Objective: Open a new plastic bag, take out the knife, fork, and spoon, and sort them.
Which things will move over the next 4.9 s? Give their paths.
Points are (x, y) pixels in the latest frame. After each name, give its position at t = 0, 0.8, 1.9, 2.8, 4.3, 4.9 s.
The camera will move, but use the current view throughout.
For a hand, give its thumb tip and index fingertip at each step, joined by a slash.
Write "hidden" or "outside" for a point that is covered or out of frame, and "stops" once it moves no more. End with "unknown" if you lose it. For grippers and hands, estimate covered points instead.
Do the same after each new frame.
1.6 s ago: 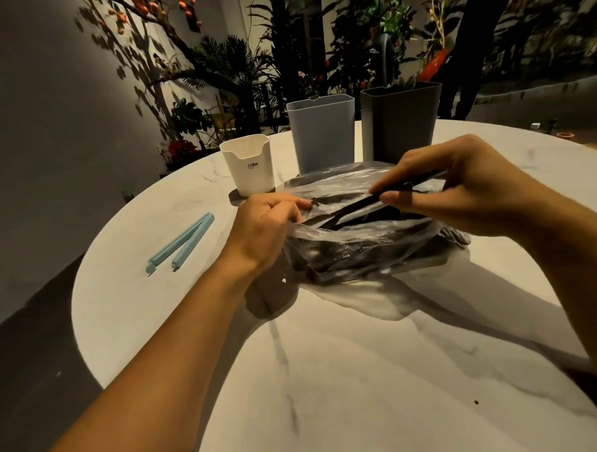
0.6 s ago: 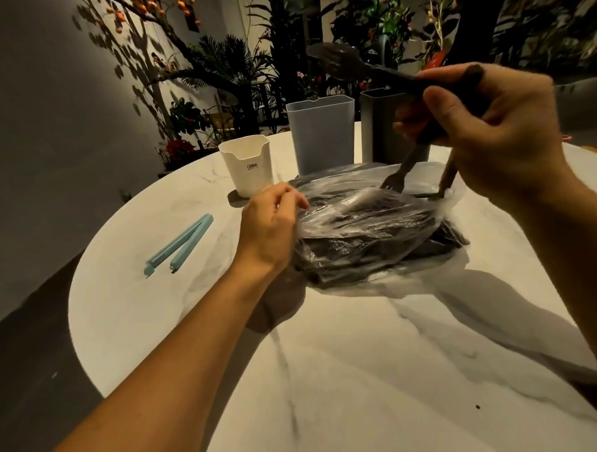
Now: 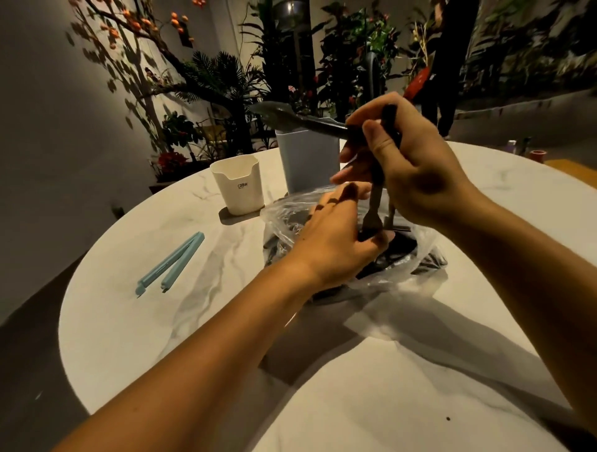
clear plastic bag of cutlery: (373, 256) (357, 258) stops
bunch of black plastic forks: (377, 177) (355, 171) (324, 193) (333, 214) (351, 214) (352, 213)
bunch of black plastic knives: (322, 126) (347, 105) (329, 206) (325, 214) (336, 214) (334, 211)
left hand: (394, 229)/(378, 192) (305, 177)/(302, 191) (262, 171)/(290, 183) (336, 194)/(358, 208) (351, 201)/(365, 209) (347, 198)/(363, 207)
right hand: (366, 124)/(351, 123) (383, 130)/(370, 125) (346, 194)/(336, 203) (339, 180)/(332, 182) (360, 168)/(350, 180) (361, 188)/(354, 181)

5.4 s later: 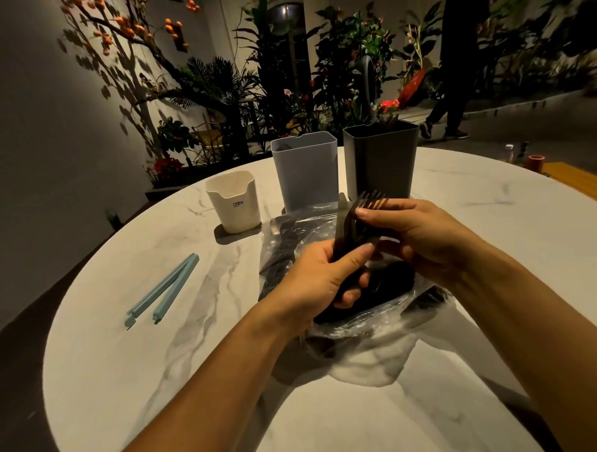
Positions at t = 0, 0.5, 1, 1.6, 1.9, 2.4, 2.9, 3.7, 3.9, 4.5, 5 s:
bunch of black plastic forks: (354, 240) (368, 208) (378, 155) (337, 101) (311, 63) (306, 123) (298, 131) (285, 145) (285, 145) (285, 145) hidden
bunch of black plastic knives: (340, 244) (336, 236) (288, 197) (297, 107) (276, 66) (274, 110) (297, 105) (394, 76) (386, 107) hidden hidden
left hand: (368, 250)/(371, 261) (346, 227)/(369, 255) (319, 191)/(327, 209) (321, 83)/(333, 105) (305, 56)/(310, 53) (285, 97)/(294, 107) (313, 105)/(316, 108) (366, 81)/(384, 87) (360, 101)/(372, 110) (346, 110)/(363, 113) (358, 234)/(364, 251)
right hand: (359, 213)/(352, 217) (391, 177)/(371, 176) (383, 130)/(378, 129) (344, 70)/(330, 65) (319, 28)/(310, 13) (305, 110)/(301, 106) (299, 69)/(294, 78) (397, 59)/(392, 55) (384, 106)/(385, 103) (380, 104)/(374, 111) (372, 262)/(367, 264)

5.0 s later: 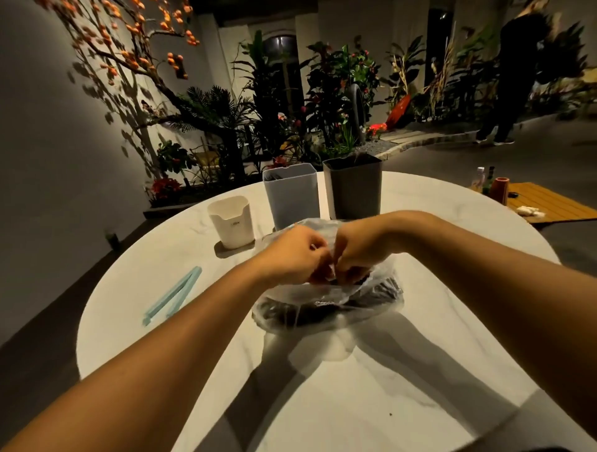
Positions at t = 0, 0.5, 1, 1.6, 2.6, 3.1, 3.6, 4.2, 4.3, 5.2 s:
clear plastic bag of cutlery: (326, 289) (328, 284) (317, 289) (308, 283) (307, 291) (317, 285) (319, 292) (317, 301) stops
bunch of black plastic forks: hidden hidden hidden hidden (316, 283) (311, 249) (311, 237) (326, 226) (326, 229) (298, 268)
black plastic knife: hidden hidden hidden hidden (302, 283) (301, 244) (295, 229) (322, 185) (330, 191) (304, 283)
left hand: (327, 251)/(332, 264) (329, 328)/(322, 250) (295, 284)/(307, 259) (270, 257)/(286, 263) (265, 247)/(292, 251) (275, 241)/(310, 245) (309, 256)/(320, 238) (332, 216)/(352, 217) (329, 227)/(351, 232) (301, 240)/(318, 245)
right hand: (338, 272)/(336, 274) (339, 302)/(317, 269) (311, 312)/(295, 279) (308, 305)/(289, 287) (320, 302)/(306, 285) (313, 255)/(303, 246) (301, 238)/(291, 229) (328, 202)/(321, 197) (330, 202)/(321, 197) (307, 243)/(304, 228)

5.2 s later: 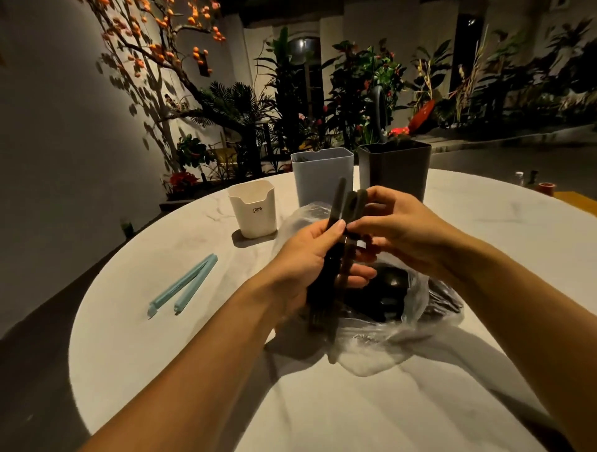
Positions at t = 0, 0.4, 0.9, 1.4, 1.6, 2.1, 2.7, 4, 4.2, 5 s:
bunch of black plastic forks: (336, 256) (351, 267) (331, 230) (332, 225) (337, 245) (339, 247) (362, 272) (331, 92) (324, 126) hidden
black plastic knife: (343, 275) (350, 280) (318, 241) (324, 231) (318, 236) (316, 236) (353, 267) (284, 92) (289, 112) (385, 100)
left hand: (343, 221)/(363, 230) (359, 247)/(376, 266) (317, 216)/(318, 221) (326, 213)/(337, 215) (331, 224)/(349, 236) (340, 232)/(350, 233) (364, 244)/(381, 267) (294, 80)/(302, 95) (297, 101)/(299, 109) (384, 93)/(388, 92)
right hand: (349, 227)/(345, 209) (368, 226)/(360, 223) (389, 232)/(382, 229) (365, 241)/(355, 239) (351, 267)/(349, 264) (348, 258)/(345, 264) (366, 217)/(346, 220) (336, 62)/(334, 58) (325, 108)/(326, 104) (387, 73)/(380, 71)

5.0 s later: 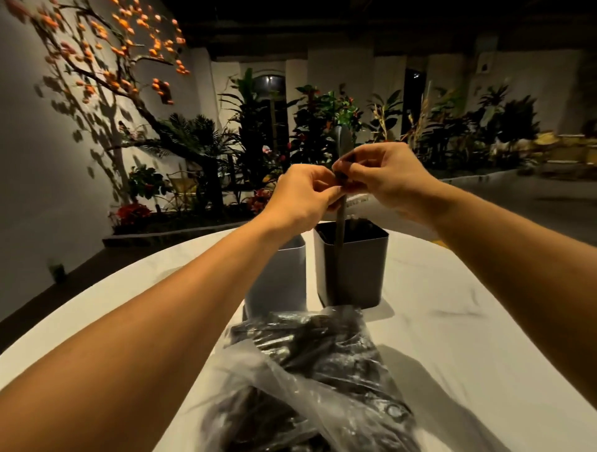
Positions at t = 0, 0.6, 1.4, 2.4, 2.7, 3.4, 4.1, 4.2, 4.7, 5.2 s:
clear plastic bag of cutlery: (308, 387) (308, 387) (308, 387) (292, 395) (288, 402) (288, 421) outside outside outside outside
black plastic knife: (341, 196) (353, 225) hidden hidden hidden hidden hidden hidden hidden hidden
left hand: (340, 188)/(345, 187) (318, 226)/(340, 217) (291, 277)/(306, 298) outside/(262, 422) outside/(258, 430) outside (209, 413)/(246, 430) (195, 392)/(247, 415) (255, 414)/(307, 434) (211, 398)/(322, 444)
right hand: (343, 169)/(335, 166) (360, 217)/(361, 210) (331, 298)/(324, 310) outside/(242, 436) outside/(237, 436) outside outside outside outside (315, 372)/(301, 419)

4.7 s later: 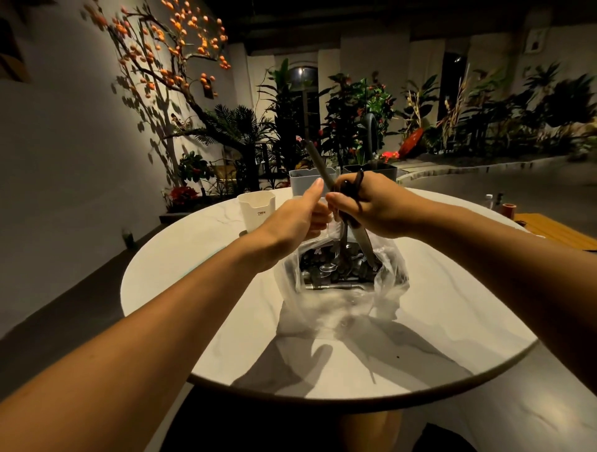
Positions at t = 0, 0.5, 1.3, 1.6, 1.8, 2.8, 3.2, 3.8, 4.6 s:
bunch of mixed black plastic cutlery: (345, 205) (345, 180) (323, 216) (327, 225) (327, 227) (319, 234) (313, 244) (306, 227) (248, 180)
clear plastic spoon: hidden (346, 158) (327, 194) (323, 219) (329, 213) (323, 219) (322, 231) (354, 187) (264, 177)
left hand: (317, 179)/(336, 212) (309, 147)/(343, 193) (315, 183)/(331, 224) (318, 203)/(333, 233) (330, 228)/(335, 230) (322, 225)/(325, 237) (319, 233)/(324, 234) (313, 224)/(317, 229) (251, 176)/(258, 182)
right hand: (326, 194)/(330, 207) (340, 142)/(335, 158) (328, 185)/(318, 197) (322, 212)/(320, 218) (322, 216)/(318, 220) (358, 185)/(357, 190) (323, 239)/(313, 231) (352, 188)/(360, 166) (265, 170)/(265, 168)

